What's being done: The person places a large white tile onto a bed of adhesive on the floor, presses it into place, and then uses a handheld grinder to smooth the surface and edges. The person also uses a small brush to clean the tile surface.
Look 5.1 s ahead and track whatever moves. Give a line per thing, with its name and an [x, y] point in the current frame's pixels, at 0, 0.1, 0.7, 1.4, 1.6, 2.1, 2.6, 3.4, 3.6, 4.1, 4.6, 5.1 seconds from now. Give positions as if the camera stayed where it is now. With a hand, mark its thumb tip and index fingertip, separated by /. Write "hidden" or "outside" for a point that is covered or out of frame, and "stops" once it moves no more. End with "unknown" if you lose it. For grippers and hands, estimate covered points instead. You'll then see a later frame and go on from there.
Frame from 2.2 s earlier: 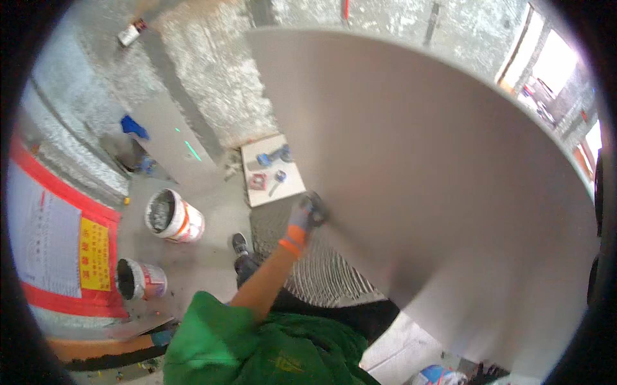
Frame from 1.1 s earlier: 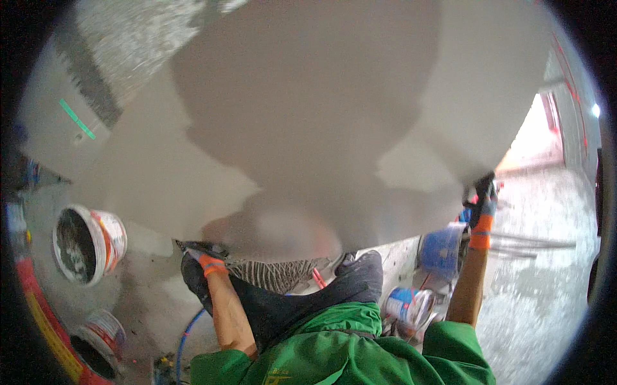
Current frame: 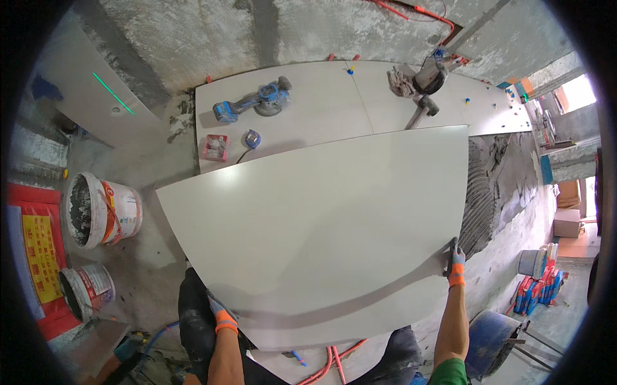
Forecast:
large white floor tile: [333, 236] [326, 237] [315, 252] [304, 248] [302, 245] [303, 245] [309, 252] [311, 251] [310, 251] [312, 238] [316, 233] [314, 239]
left hand: [209, 295]/[217, 281] [208, 295]/[220, 285] [218, 302]/[230, 298] [211, 294]/[222, 293] [212, 292]/[222, 292] [223, 295]/[228, 295] [220, 290]/[224, 297] [223, 289]/[222, 296] [225, 291]/[223, 293] [279, 265]/[270, 263] [296, 241]/[297, 244] [293, 247]/[292, 249]
right hand: [453, 241]/[449, 246] [442, 241]/[441, 247] [414, 243]/[416, 250] [400, 237]/[405, 246] [400, 235]/[405, 244] [400, 233]/[405, 241] [404, 233]/[408, 241] [404, 233]/[407, 240] [403, 233]/[408, 241] [364, 232]/[357, 241] [352, 217]/[346, 224] [350, 213]/[346, 221]

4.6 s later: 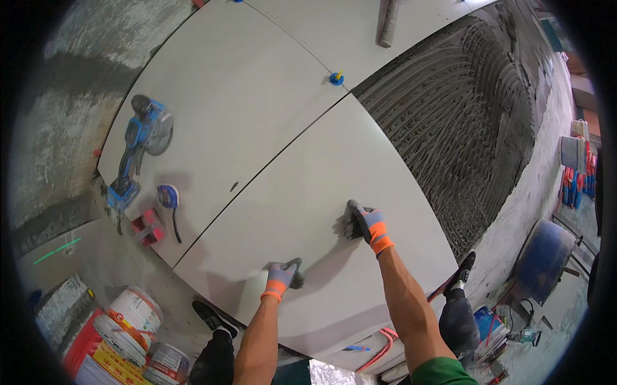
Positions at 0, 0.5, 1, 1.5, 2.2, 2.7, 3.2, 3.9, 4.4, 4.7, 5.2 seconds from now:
large white floor tile: [318, 231] [320, 238] [317, 245] [307, 265] stops
left hand: [296, 263]/[299, 263] [297, 268]/[298, 268] [303, 260]/[305, 261] [308, 251]/[308, 265] [245, 288]/[256, 293] [244, 286]/[257, 290] [235, 285]/[251, 291] stops
right hand: [353, 203]/[349, 213] [348, 197]/[347, 206] [355, 188]/[356, 197] [301, 196]/[305, 205] [226, 240]/[240, 245] [232, 229]/[247, 233] [228, 218]/[244, 220] [229, 210]/[241, 211] [227, 212]/[243, 214] [229, 212]/[246, 213] [231, 215]/[246, 217]

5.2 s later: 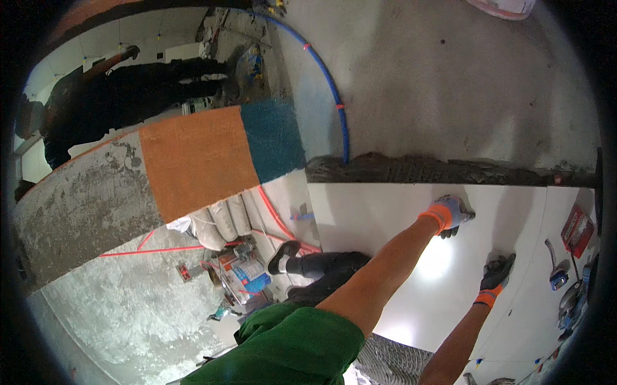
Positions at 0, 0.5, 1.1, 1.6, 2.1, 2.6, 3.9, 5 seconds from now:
left hand: [474, 214]/[456, 230] [473, 214]/[455, 228] [471, 215]/[454, 226] [472, 215]/[455, 223] [475, 212]/[457, 227] [454, 233]/[449, 231] [302, 195]/[302, 196] [317, 207]/[316, 205]
right hand: [511, 257]/[499, 257] [500, 252]/[486, 252] [498, 252]/[487, 249] [499, 250]/[488, 247] [500, 250]/[494, 246] [440, 283]/[435, 278] [354, 320]/[354, 317] [347, 304]/[348, 301]

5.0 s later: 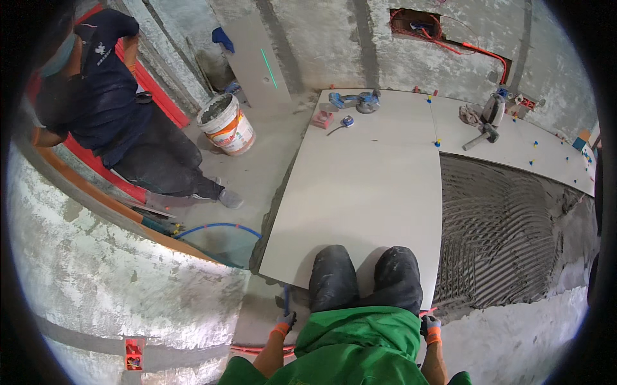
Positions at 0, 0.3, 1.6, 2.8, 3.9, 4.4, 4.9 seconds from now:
left hand: [294, 312]/[295, 316] [293, 304]/[296, 305] [283, 293]/[281, 296] [292, 309]/[288, 306] [369, 243]/[369, 230] [393, 185]/[391, 173] [411, 156]/[405, 143]
right hand: [424, 315]/[421, 317] [412, 331]/[411, 335] [459, 320]/[438, 309] [427, 333]/[425, 335] [413, 246]/[398, 244] [415, 235]/[408, 240] [413, 222]/[409, 230]

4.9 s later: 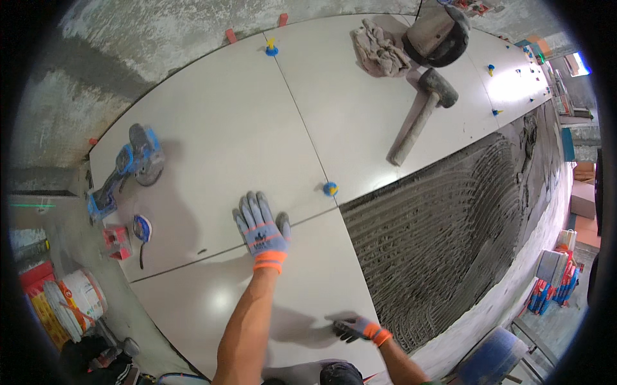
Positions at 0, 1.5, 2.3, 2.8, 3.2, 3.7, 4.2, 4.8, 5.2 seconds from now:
red box of tile spacers with a metal ruler: [118, 242] [118, 242] [118, 242] [118, 242] [118, 242] [118, 242] [119, 236] [167, 320] [201, 223]
left hand: [282, 217]/[258, 195] [279, 220]/[260, 196] [277, 219]/[259, 195] [286, 213]/[264, 191] [204, 293]/[183, 279] [182, 287]/[160, 278] [138, 243]/[128, 237] [173, 324]/[158, 315] [211, 234]/[181, 212]
right hand: [337, 323]/[335, 329] [355, 126]/[364, 129] [349, 206]/[362, 204] [275, 297]/[277, 287] [282, 272]/[285, 275] [267, 282]/[270, 288] [225, 292]/[231, 299] [241, 298]/[245, 294] [332, 314]/[332, 309]

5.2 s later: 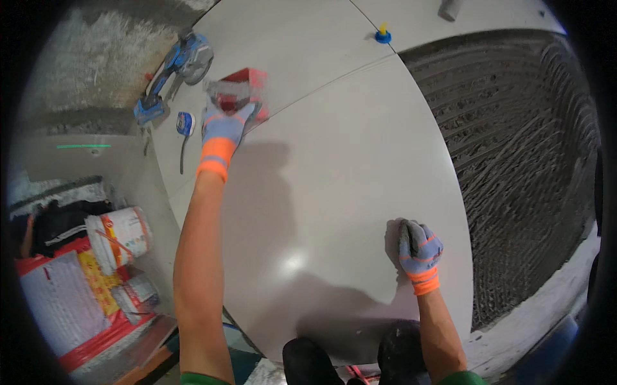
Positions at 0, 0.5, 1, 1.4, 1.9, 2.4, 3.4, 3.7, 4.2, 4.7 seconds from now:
red box of tile spacers with a metal ruler: [241, 94] [252, 79] [251, 80] [205, 247] [280, 356] [278, 354] [248, 229] [267, 57] [276, 38] [276, 38]
left hand: [253, 108]/[224, 95] [248, 90]/[235, 78] [252, 89]/[231, 77] [203, 269]/[196, 260] [286, 365]/[275, 361] [286, 363]/[268, 359] [269, 248]/[249, 226] [285, 70]/[239, 57] [303, 108]/[281, 89] [306, 107]/[287, 89]
right hand: [407, 232]/[407, 223] [398, 245]/[403, 235] [395, 249]/[400, 235] [401, 230]/[401, 219] unknown

